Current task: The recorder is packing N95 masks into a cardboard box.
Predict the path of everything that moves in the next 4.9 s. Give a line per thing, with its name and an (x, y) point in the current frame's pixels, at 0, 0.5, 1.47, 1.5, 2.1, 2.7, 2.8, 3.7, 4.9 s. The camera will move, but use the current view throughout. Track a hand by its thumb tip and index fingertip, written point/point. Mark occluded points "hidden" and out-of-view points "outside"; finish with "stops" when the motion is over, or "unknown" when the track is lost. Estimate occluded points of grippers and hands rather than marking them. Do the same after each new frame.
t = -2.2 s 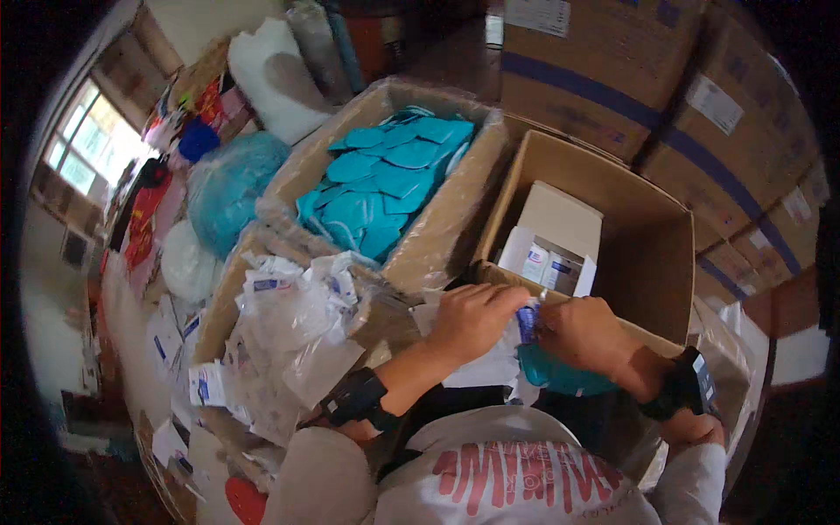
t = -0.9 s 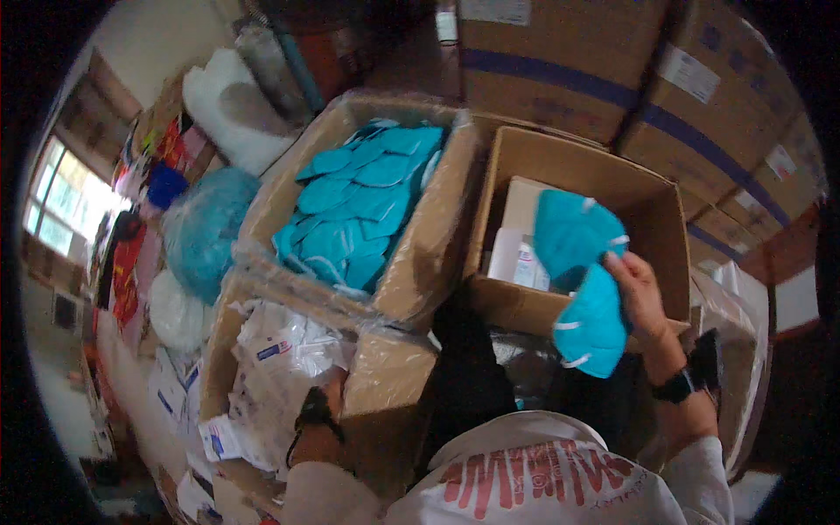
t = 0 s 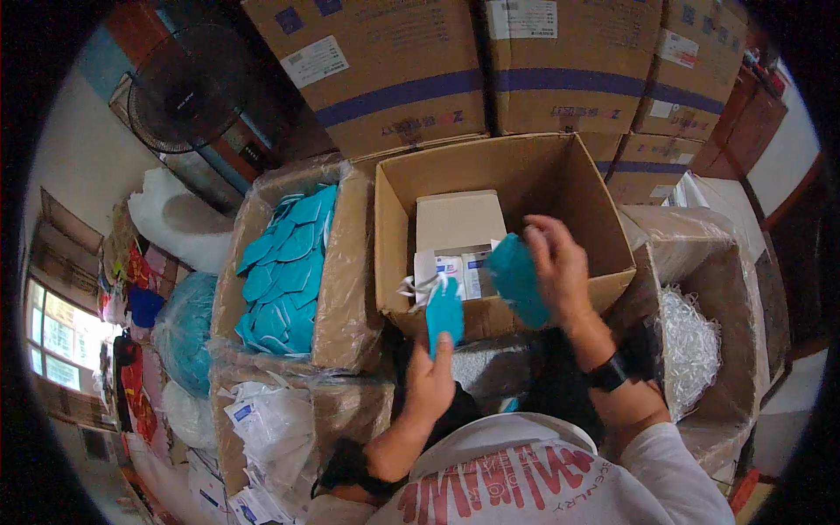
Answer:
teal folded N95 masks: (483, 294) (444, 337) (437, 366) (437, 366) (439, 373) (374, 338) (382, 340) (333, 338) (394, 417)
left hand: (439, 336)/(438, 320) (437, 334)/(446, 322) (433, 364)/(440, 355) (432, 363)/(440, 355) (433, 324)/(431, 319) (346, 275)/(351, 289) (360, 273)/(362, 287) (329, 256)/(330, 268) (424, 374)/(434, 369)
right hand: (533, 237)/(531, 223) (486, 291)/(472, 284) (463, 350)/(470, 334) (463, 350)/(470, 334) (442, 353)/(450, 341) (488, 337)/(482, 348) (471, 353)/(458, 343) (466, 320)/(467, 338) (446, 362)/(436, 357)

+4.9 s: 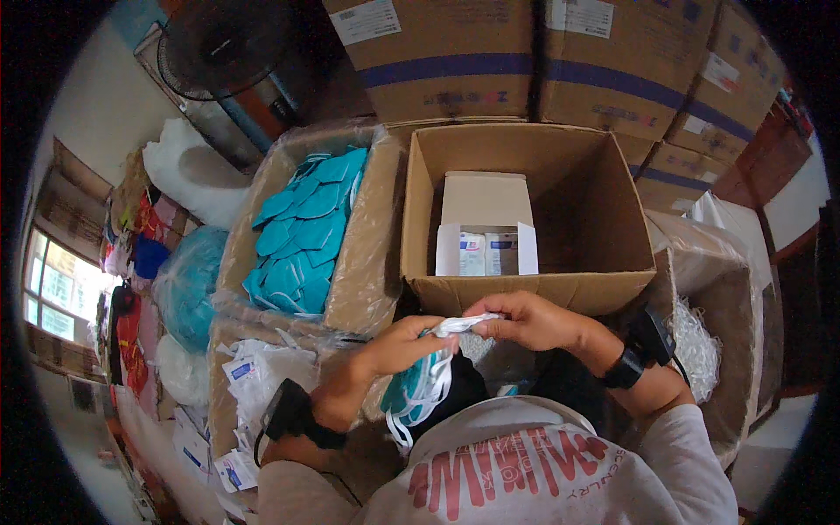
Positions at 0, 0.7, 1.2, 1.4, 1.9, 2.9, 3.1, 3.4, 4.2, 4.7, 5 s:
teal folded N95 masks: (415, 386) (411, 404) (408, 402) (414, 397) (412, 396) (427, 383) (429, 391) (436, 422) (441, 426) (444, 429) (452, 434)
left hand: (451, 343)/(459, 339) (446, 345)/(451, 359) (454, 356)/(456, 358) (453, 348)/(455, 352) (440, 340)/(440, 351) (426, 319)/(442, 331) (446, 326)/(448, 344) (470, 375)/(472, 382) (484, 418)/(480, 412) (515, 437)/(512, 436) (519, 416)/(516, 417)
right hand: (479, 331)/(467, 326) (470, 337)/(466, 336) (466, 348)/(465, 349) (463, 356)/(463, 353) (473, 345)/(477, 344) (461, 341)/(456, 353) (463, 356)/(465, 354) (481, 390)/(488, 391) (495, 422)/(499, 422) (553, 450)/(549, 456) (540, 416)/(537, 425)

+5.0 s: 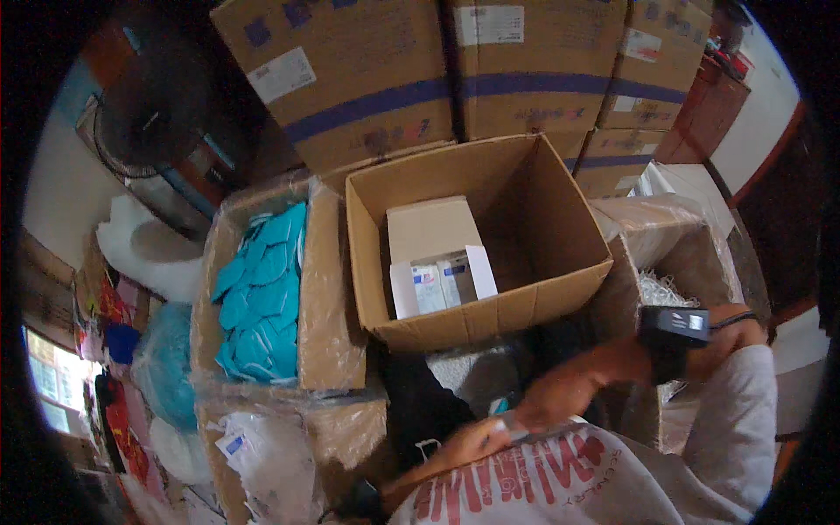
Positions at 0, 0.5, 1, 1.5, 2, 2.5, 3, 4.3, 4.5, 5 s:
teal folded N95 masks: (446, 469) (463, 478) (432, 453) (441, 438) (381, 454) (357, 372) (320, 346) (443, 463) (448, 500) (427, 478)
left hand: (506, 436)/(504, 436) (498, 457)/(487, 461) (431, 400)/(435, 416) (453, 391)/(456, 393) (387, 430)/(386, 426) (299, 301)/(313, 305) (246, 290)/(269, 288) (440, 393)/(445, 422) (495, 461)/(489, 474) (422, 426)/(432, 419)
right hand: (525, 433)/(525, 440) (533, 451)/(552, 446) (581, 344)/(587, 359) (464, 398)/(479, 405) (572, 394)/(590, 389) (442, 337)/(427, 363) (463, 371)/(456, 409) (480, 413)/(484, 412) (536, 445)/(542, 445) (553, 366)/(558, 378)

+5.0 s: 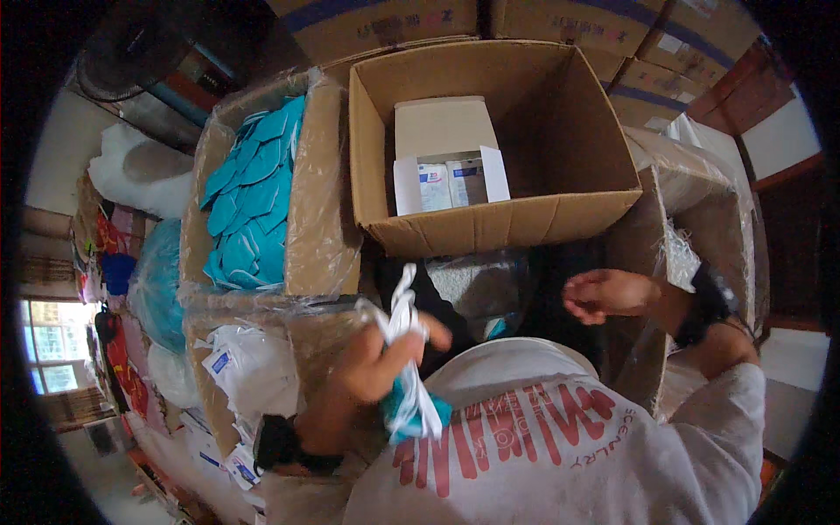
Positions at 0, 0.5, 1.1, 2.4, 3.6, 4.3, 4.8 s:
teal folded N95 masks: (415, 411) (406, 339) (380, 308) (419, 306) (374, 237) (353, 226) (365, 205)
white elastic mask straps: hidden hidden (421, 298) (440, 323) (379, 281) (357, 220) (371, 223)
left hand: (414, 346)/(428, 338) (450, 288)/(435, 275) (355, 225)/(371, 236) (395, 209)/(407, 229) (299, 167)/(327, 180) (284, 187)/(313, 190) (285, 193)/(313, 184)
right hand: (570, 293)/(573, 307) (487, 252)/(479, 239) (505, 264)/(500, 230) (422, 282)/(428, 287) (382, 263)/(377, 246) (371, 231)/(385, 216) (374, 228)/(367, 212)

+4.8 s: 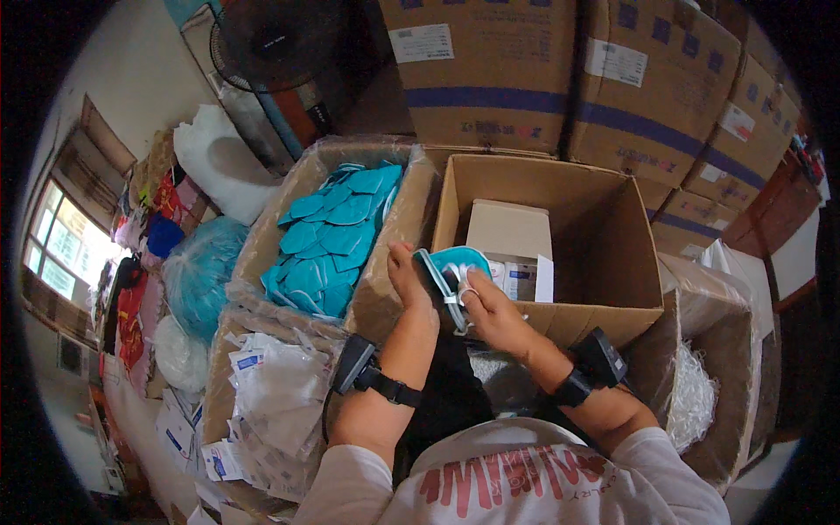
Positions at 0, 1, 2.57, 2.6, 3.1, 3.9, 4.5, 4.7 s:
teal folded N95 masks: (450, 276) (411, 274) (273, 247) stops
white plastic mask wrappers: hidden hidden (507, 304) (507, 303) (513, 284) (493, 331) (482, 424) (456, 399)
white elastic mask straps: (459, 289) (477, 354) hidden hidden hidden hidden hidden hidden
left hand: (388, 243)/(410, 244) (356, 259)/(377, 255) (363, 280)/(367, 281) (364, 280)/(368, 280) (382, 277)/(388, 277) (498, 315)/(489, 312) (493, 371)/(492, 380) (463, 344)/(460, 349)
right hand: (462, 293)/(459, 280) (531, 324)/(510, 333) (503, 288)/(508, 276) (503, 287)/(508, 275) (530, 272)/(528, 268) (532, 314)/(529, 301) (509, 383)/(515, 374) (505, 397)/(508, 384)

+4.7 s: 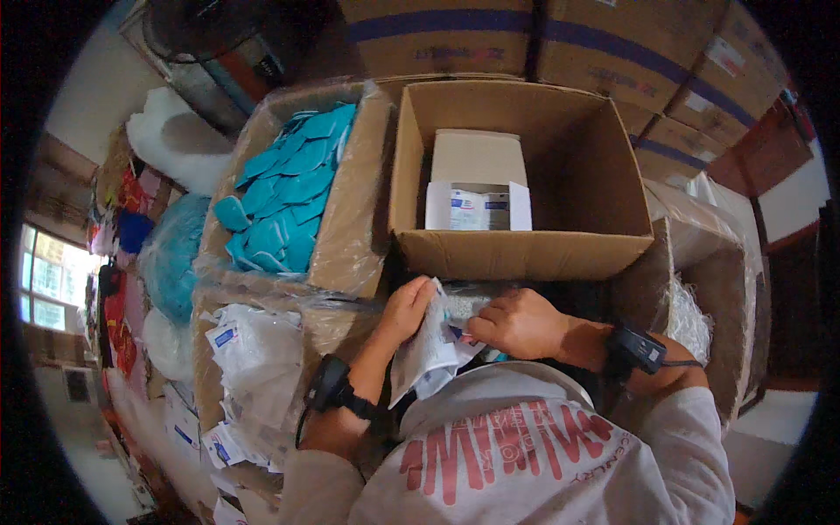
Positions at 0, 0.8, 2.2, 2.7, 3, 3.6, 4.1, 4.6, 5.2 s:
white plastic mask wrappers: (430, 348) (436, 272) (411, 274) (408, 295) (416, 317) (247, 399) (248, 349) stops
teal folded N95 masks: hidden (436, 237) (550, 219) (482, 312) (486, 335) (541, 153) (455, 245) (396, 230) (460, 235)
left hand: (433, 285)/(432, 290) (383, 233)/(389, 231) (349, 242)/(353, 238) (376, 262)/(378, 257) (391, 263)/(392, 256) (211, 430)/(208, 432) (286, 264)/(292, 243) (362, 218)/(363, 205) (413, 243)/(426, 220)
right hand: (483, 342)/(485, 328) (451, 280)/(446, 270) (557, 145)/(545, 150) (441, 264)/(427, 243) (436, 295)/(437, 283) (573, 157)/(563, 147) (477, 213)/(471, 217) (614, 217)/(592, 224) (500, 242)/(483, 239)

